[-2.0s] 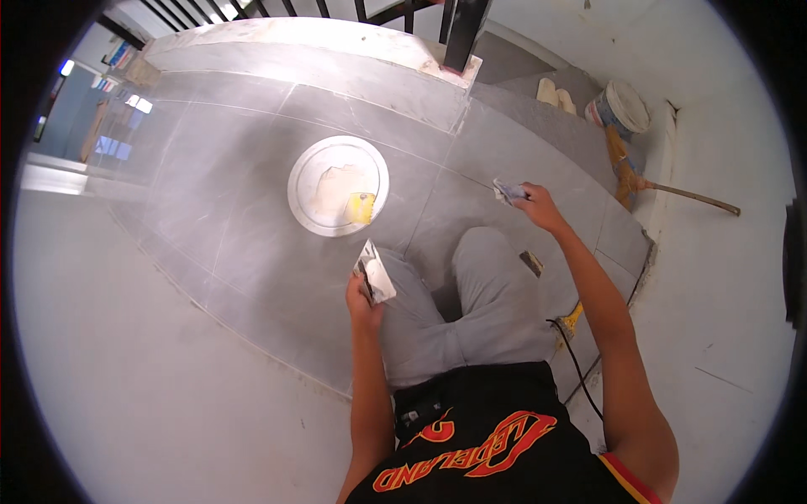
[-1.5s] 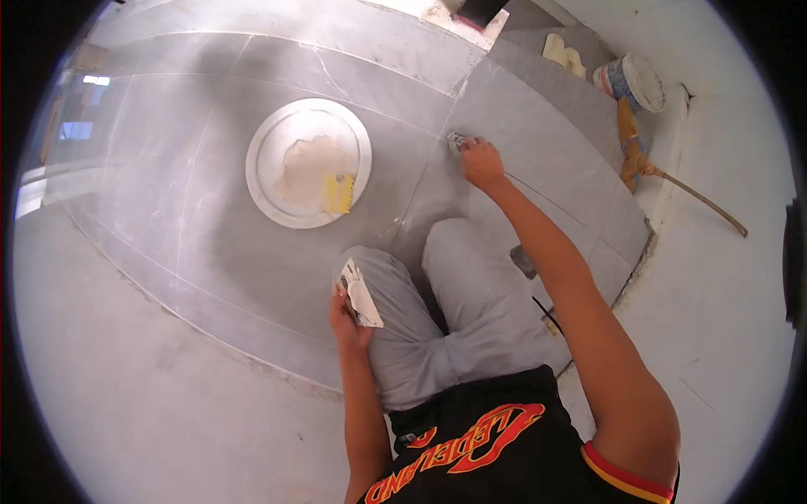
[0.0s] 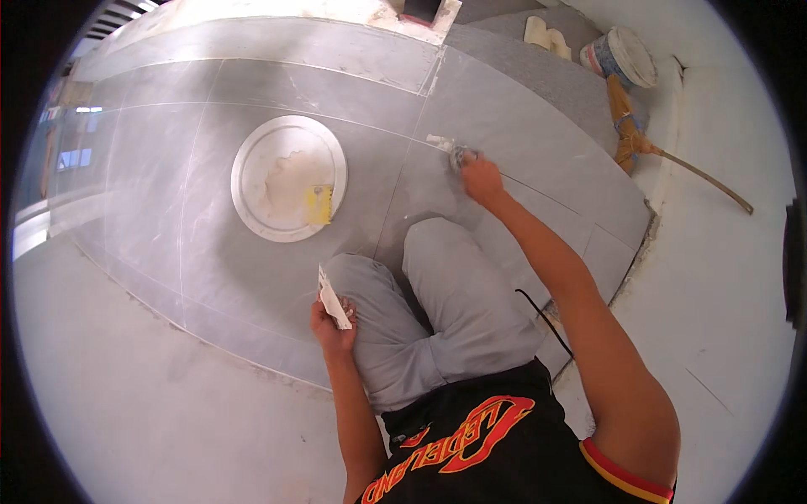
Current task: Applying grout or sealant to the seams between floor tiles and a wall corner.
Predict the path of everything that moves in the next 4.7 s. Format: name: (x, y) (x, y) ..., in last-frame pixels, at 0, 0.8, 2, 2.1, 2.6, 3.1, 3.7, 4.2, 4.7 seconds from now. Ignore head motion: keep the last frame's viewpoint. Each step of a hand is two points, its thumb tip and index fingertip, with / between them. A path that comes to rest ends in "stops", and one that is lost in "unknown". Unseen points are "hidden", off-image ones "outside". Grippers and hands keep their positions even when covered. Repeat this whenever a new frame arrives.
wide grout-covered metal scraper: (333, 300) (332, 299) (322, 302) (324, 301) (318, 301) (314, 303) (318, 300) (416, 267) (482, 268)
small bluish putty knife: (460, 157) (453, 150) (519, 199) (507, 172) (547, 205) (537, 207) (579, 213) (503, 199) (530, 326)
left hand: (322, 297)/(326, 286) (320, 296)/(326, 282) (314, 298)/(323, 289) (315, 293)/(323, 283) (310, 296)/(320, 286) (308, 296)/(318, 289) (312, 293)/(320, 285) (387, 265)/(392, 247) (464, 258)/(472, 246)
right hand: (470, 165)/(471, 160) (466, 156)/(465, 155) (535, 203)/(533, 200) (520, 176)/(518, 175) (555, 208)/(556, 206) (549, 216)/(550, 211) (570, 212)/(574, 211) (514, 221)/(509, 205) (554, 343)/(539, 332)

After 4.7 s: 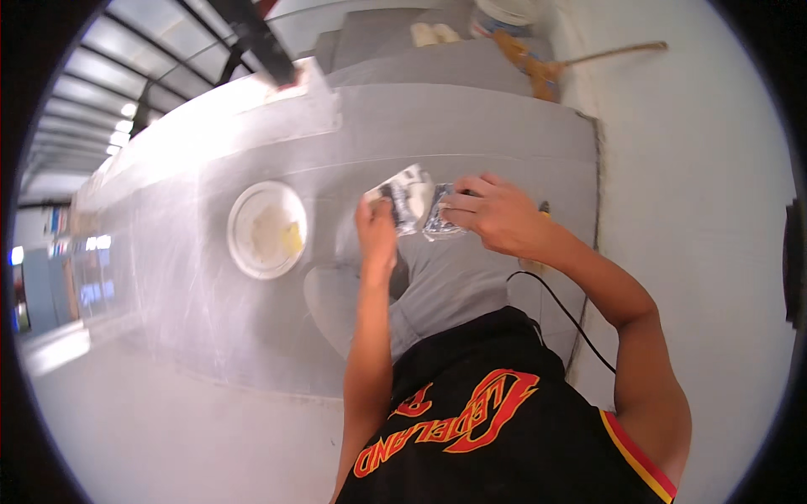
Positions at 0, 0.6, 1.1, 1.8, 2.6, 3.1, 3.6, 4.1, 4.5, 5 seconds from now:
wide grout-covered metal scraper: (403, 199) (307, 299) (306, 297) (303, 296) (302, 290) (304, 289) (301, 288) (302, 288) (299, 289) (320, 294)
small bluish putty knife: (444, 212) (511, 156) (520, 171) (555, 224) (530, 168) (473, 162) (530, 147) (526, 104) (503, 106) (509, 115)
left hand: (386, 197)/(389, 188) (303, 296)/(308, 288) (302, 291)/(306, 281) (301, 295)/(305, 284) (301, 291)/(305, 281) (301, 288)/(306, 278) (300, 290)/(306, 279) (301, 292)/(307, 282) (299, 289)/(305, 281) (314, 287)/(316, 278)
right hand: (478, 220)/(452, 212) (521, 165)/(518, 156) (537, 176)/(532, 172) (564, 222)/(561, 226) (535, 175)/(535, 169) (468, 166)/(471, 166) (529, 152)/(536, 150) (521, 108)/(525, 109) (502, 110)/(508, 112) (523, 115)/(531, 116)

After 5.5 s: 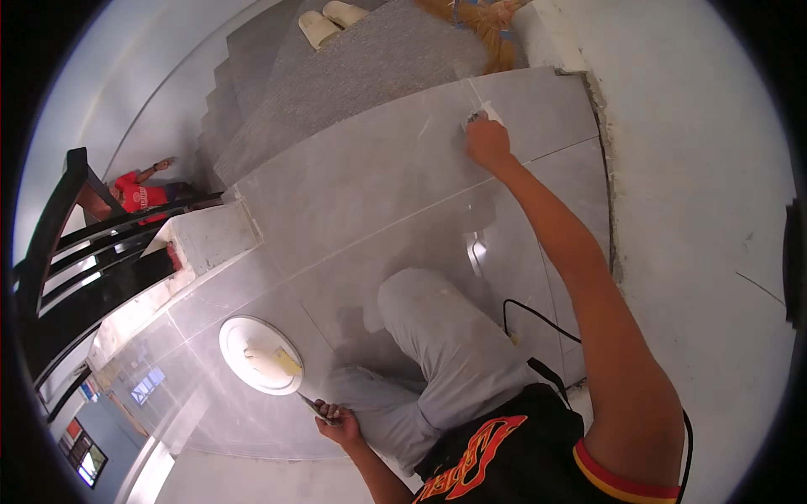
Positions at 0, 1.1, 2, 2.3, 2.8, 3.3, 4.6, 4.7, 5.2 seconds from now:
wide grout-covered metal scraper: (314, 408) (406, 308) (335, 389) (336, 390) (333, 400) (340, 377) (330, 380) stops
small bluish putty knife: (477, 120) (503, 217) (502, 147) (497, 153) (462, 97) (522, 175) (282, 454) (306, 470) (390, 312)
left hand: (316, 410)/(317, 400) (370, 322)/(368, 306) (319, 393)/(319, 380) (325, 396)/(327, 383) (327, 402)/(331, 398) (336, 383)/(335, 379) (319, 388)/(317, 378) stops
right hand: (473, 132)/(478, 131) (520, 233)/(504, 218) (489, 157)/(497, 154) (497, 172)/(502, 165) (473, 102)/(477, 100) (539, 181)/(530, 171) (291, 452)/(266, 444) (316, 466)/(300, 465) (396, 308)/(384, 301)

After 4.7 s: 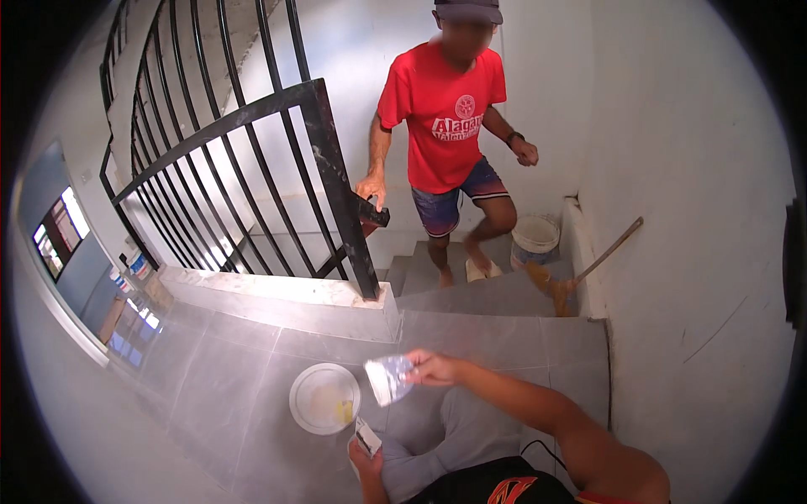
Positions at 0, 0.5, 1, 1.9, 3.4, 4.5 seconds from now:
small bluish putty knife: (390, 378) (449, 404) (447, 409) (596, 278) (463, 405) (463, 406)
right hand: (406, 372)/(392, 371) (455, 400)/(448, 397) (453, 406)/(447, 405) (596, 277)/(604, 274) (468, 399)/(463, 399) (469, 400)/(464, 400)

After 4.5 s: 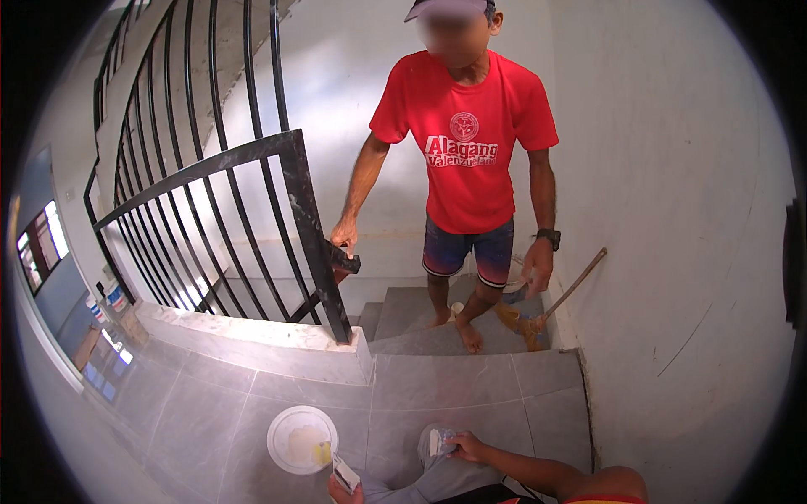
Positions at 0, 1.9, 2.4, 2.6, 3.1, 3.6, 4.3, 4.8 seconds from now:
wide grout-covered metal scraper: (344, 474) (353, 471) (345, 465) (348, 467) (348, 470) (364, 465) (367, 460) (370, 459)
small bluish putty knife: (441, 442) (451, 441) (436, 427) (437, 433) (442, 436) hidden hidden (471, 433)
left hand: (329, 475)/(335, 466) (360, 473)/(353, 467) (351, 471)/(345, 465) (354, 474)/(345, 466) (347, 473)/(342, 469) (371, 468)/(363, 460) (376, 465)/(366, 456) (356, 459)/(363, 452)
right hand: (447, 436)/(442, 437) (453, 448)/(450, 440) (452, 440)/(447, 443) (451, 441)/(447, 442) (448, 436)/(444, 430) (460, 427)/(453, 426) (468, 425)/(461, 424) (480, 430)/(476, 426)

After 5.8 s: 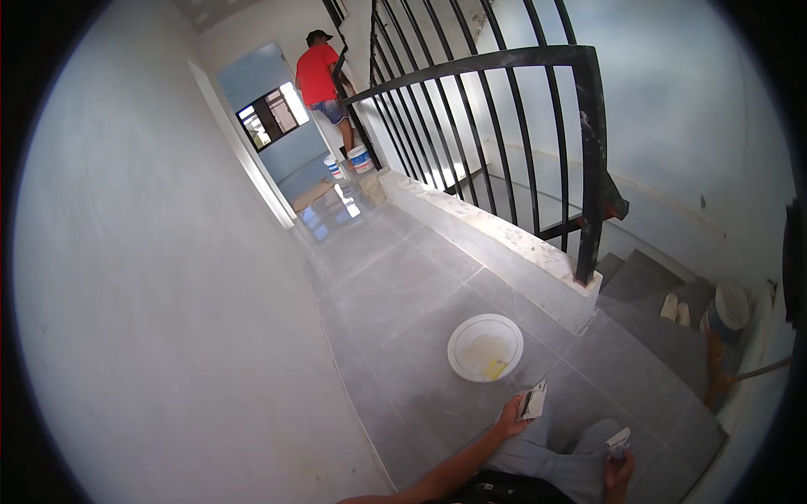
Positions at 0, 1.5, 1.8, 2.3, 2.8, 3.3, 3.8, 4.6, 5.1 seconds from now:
wide grout-covered metal scraper: (532, 403) (516, 386) (513, 391) (501, 395) stops
small bluish putty knife: (619, 444) (609, 429) (630, 447) (676, 451) (665, 460) (675, 473) (681, 484) (691, 476) (680, 467)
left hand: (522, 391)/(533, 391) (517, 391)/(517, 391) (511, 385)/(520, 390) (505, 388)/(509, 393) (508, 387)/(513, 393) stops
right hand: (628, 445)/(625, 440) (619, 435)/(617, 432) (639, 453)/(636, 449) (675, 461)/(678, 458) (665, 472)/(667, 468) (676, 481)/(678, 481) (694, 470)/(694, 478) (690, 475)/(692, 481) (681, 459)/(686, 464)

